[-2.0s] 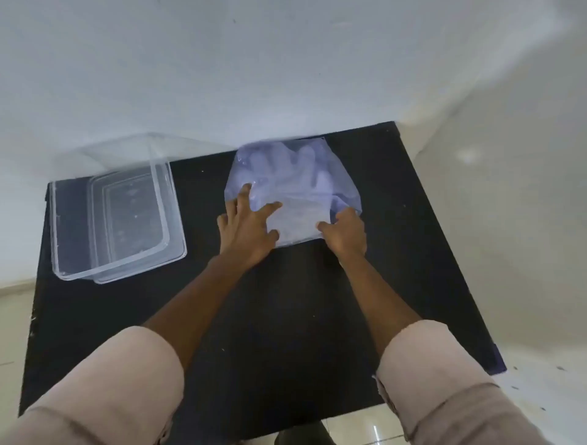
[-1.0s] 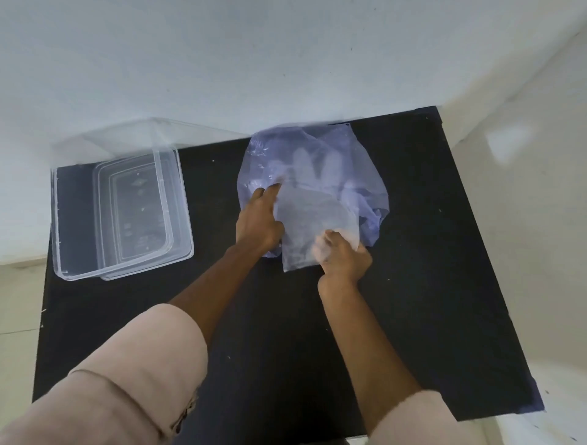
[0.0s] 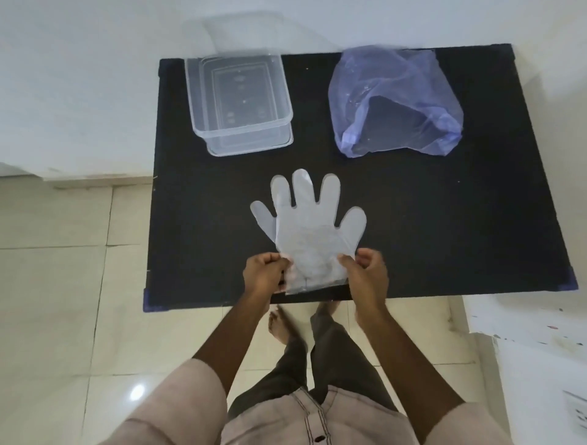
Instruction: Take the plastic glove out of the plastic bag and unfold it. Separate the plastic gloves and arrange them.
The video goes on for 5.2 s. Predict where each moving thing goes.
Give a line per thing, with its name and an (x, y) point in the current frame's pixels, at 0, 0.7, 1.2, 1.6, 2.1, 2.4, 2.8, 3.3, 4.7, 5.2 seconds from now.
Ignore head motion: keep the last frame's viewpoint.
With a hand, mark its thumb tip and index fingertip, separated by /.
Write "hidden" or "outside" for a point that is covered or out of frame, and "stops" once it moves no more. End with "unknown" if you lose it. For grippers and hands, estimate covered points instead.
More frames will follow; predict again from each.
clear plastic glove: (310, 234) (300, 240) (300, 236) (300, 235) (296, 233) (297, 234) (298, 235) (310, 236) (333, 156) (336, 143)
clear plastic glove: (310, 236) (302, 240) (303, 237) (303, 237) (297, 245) (297, 246) (299, 248) (298, 248) (271, 239) (269, 232)
left hand: (289, 260)/(290, 262) (267, 273)/(282, 277) (269, 271)/(282, 276) (286, 271)/(288, 278) (272, 279)/(268, 273) (310, 311)/(291, 273) (308, 315)/(288, 275) (307, 318)/(290, 273) (298, 301)/(299, 271) (304, 268)/(294, 249)
right hand: (339, 256)/(353, 252) (280, 303)/(300, 280) (296, 280)/(303, 285) (298, 283)/(303, 280) (309, 262)/(314, 265) (306, 260)/(313, 258) (312, 256)/(319, 251) (339, 195)/(337, 198) (374, 104)/(372, 93) (372, 103)/(366, 94)

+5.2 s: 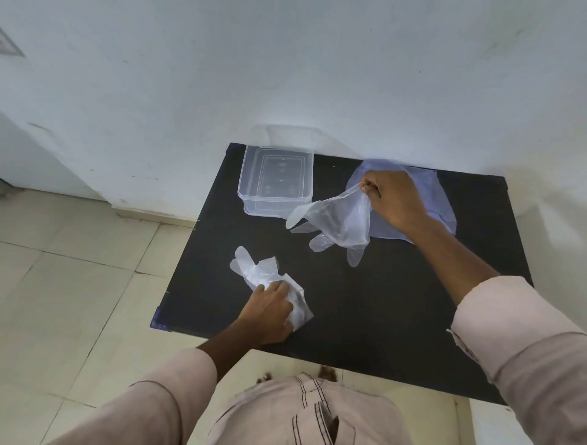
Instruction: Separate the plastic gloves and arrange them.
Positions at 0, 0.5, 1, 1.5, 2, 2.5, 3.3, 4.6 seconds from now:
clear plastic glove: (338, 221) (340, 221) (336, 221) (304, 211) (291, 189) (291, 175) (288, 172) (286, 184)
clear plastic glove: (275, 284) (287, 275) (293, 282) stops
left hand: (295, 319)/(291, 301) (305, 308)/(303, 295) (310, 236)/(305, 222) (309, 188)/(308, 187) (291, 161)/(297, 158) (284, 157)/(285, 147) (281, 128)/(283, 132) (278, 140)/(282, 145)
right hand: (367, 198)/(366, 192) (366, 188)/(366, 196) (348, 182)/(345, 189) (313, 159)/(311, 163) (333, 168)/(331, 166) (326, 150)/(324, 151) (325, 151)/(325, 155) (320, 148)/(317, 152)

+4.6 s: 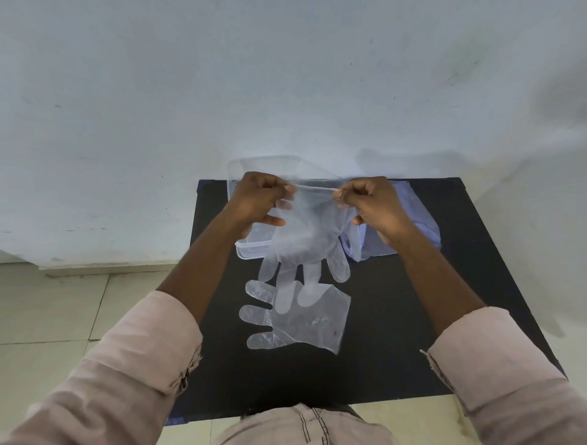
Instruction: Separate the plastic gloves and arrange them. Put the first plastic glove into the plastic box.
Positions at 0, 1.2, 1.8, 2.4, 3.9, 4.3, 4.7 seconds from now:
clear plastic glove: (307, 234) (284, 202) (265, 107) (268, 184) (267, 188) (269, 206) (268, 210)
left hand: (290, 188)/(293, 192) (257, 157)/(267, 159) (236, 67)/(246, 68) (245, 178)/(252, 181) (256, 207)/(257, 211) (260, 231)/(261, 229) (252, 243)/(257, 241)
right hand: (337, 192)/(336, 197) (308, 157)/(305, 160) (293, 79)/(286, 82) (282, 173)/(279, 179) (271, 202)/(269, 197) (288, 230)/(281, 230) (295, 239)/(287, 235)

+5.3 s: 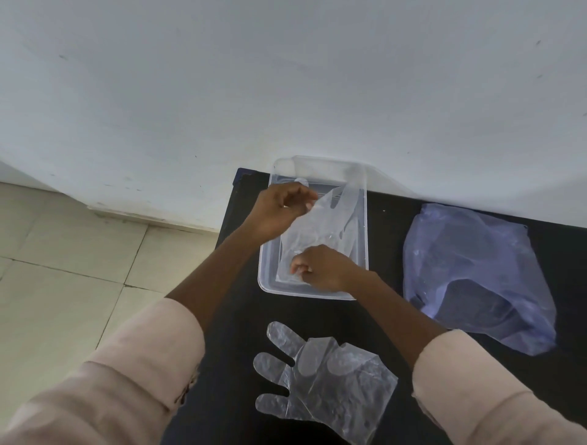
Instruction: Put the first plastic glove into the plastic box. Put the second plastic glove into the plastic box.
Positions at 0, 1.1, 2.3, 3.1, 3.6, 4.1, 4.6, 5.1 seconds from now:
clear plastic glove: (321, 229) (312, 239) (310, 239) (310, 237) (309, 235) (310, 239) (310, 240) (314, 260)
left hand: (309, 205)/(317, 198) (296, 153)/(312, 161) (290, 156)/(304, 162) (292, 153)/(307, 159) (293, 147)/(307, 154) (293, 148)/(308, 154) (303, 165)/(314, 171) (334, 271)/(345, 269)
right hand: (300, 273)/(293, 271) (320, 191)/(320, 192) (333, 193)/(322, 185) (329, 194)/(320, 185) (338, 181)/(331, 173) (332, 184)/(329, 181) (334, 198)/(328, 192) (357, 273)/(350, 268)

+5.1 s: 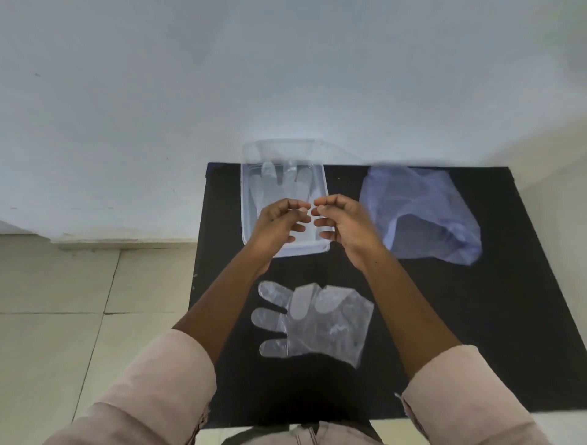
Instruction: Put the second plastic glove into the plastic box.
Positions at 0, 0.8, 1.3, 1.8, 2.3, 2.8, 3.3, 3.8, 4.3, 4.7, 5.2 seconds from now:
clear plastic glove: (316, 321) (319, 322) (320, 290) (330, 280) (318, 272) (300, 255) (314, 234) (301, 202) (274, 131) (281, 129) (286, 163)
left hand: (301, 208)/(310, 207) (325, 307)/(327, 300) (350, 346)/(331, 309) (315, 279)/(310, 277) (296, 264)/(292, 259) (269, 224)/(276, 230) (279, 188)/(285, 197) (276, 152)/(282, 161) (243, 76)/(252, 78) (257, 148)/(262, 157) (272, 182)/(277, 189)
right hand: (319, 207)/(314, 204) (359, 309)/(360, 312) (353, 292)/(356, 286) (356, 286)/(379, 243) (355, 240)/(348, 240) (350, 227)/(343, 234) (358, 194)/(354, 200) (340, 159)/(334, 169) (310, 75)/(300, 79) (309, 144)/(304, 155) (302, 180)/(299, 188)

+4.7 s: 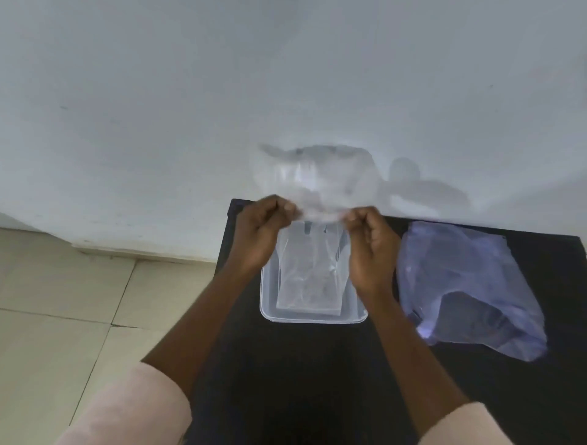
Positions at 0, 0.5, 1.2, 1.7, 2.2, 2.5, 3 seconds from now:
clear plastic glove: (317, 182) (317, 211) (316, 229) (315, 250) (314, 254) (314, 252) (319, 249)
left hand: (289, 210)/(293, 219) (300, 241)/(306, 248) (300, 254)/(308, 260) (297, 290)/(303, 276) (291, 304)/(290, 286) (296, 284)/(299, 273) (298, 229)/(309, 220)
right hand: (352, 215)/(345, 227) (336, 243)/(331, 252) (330, 256)/(328, 260) (324, 294)/(321, 276) (336, 309)/(321, 293) (326, 284)/(319, 271) (288, 292)/(290, 285)

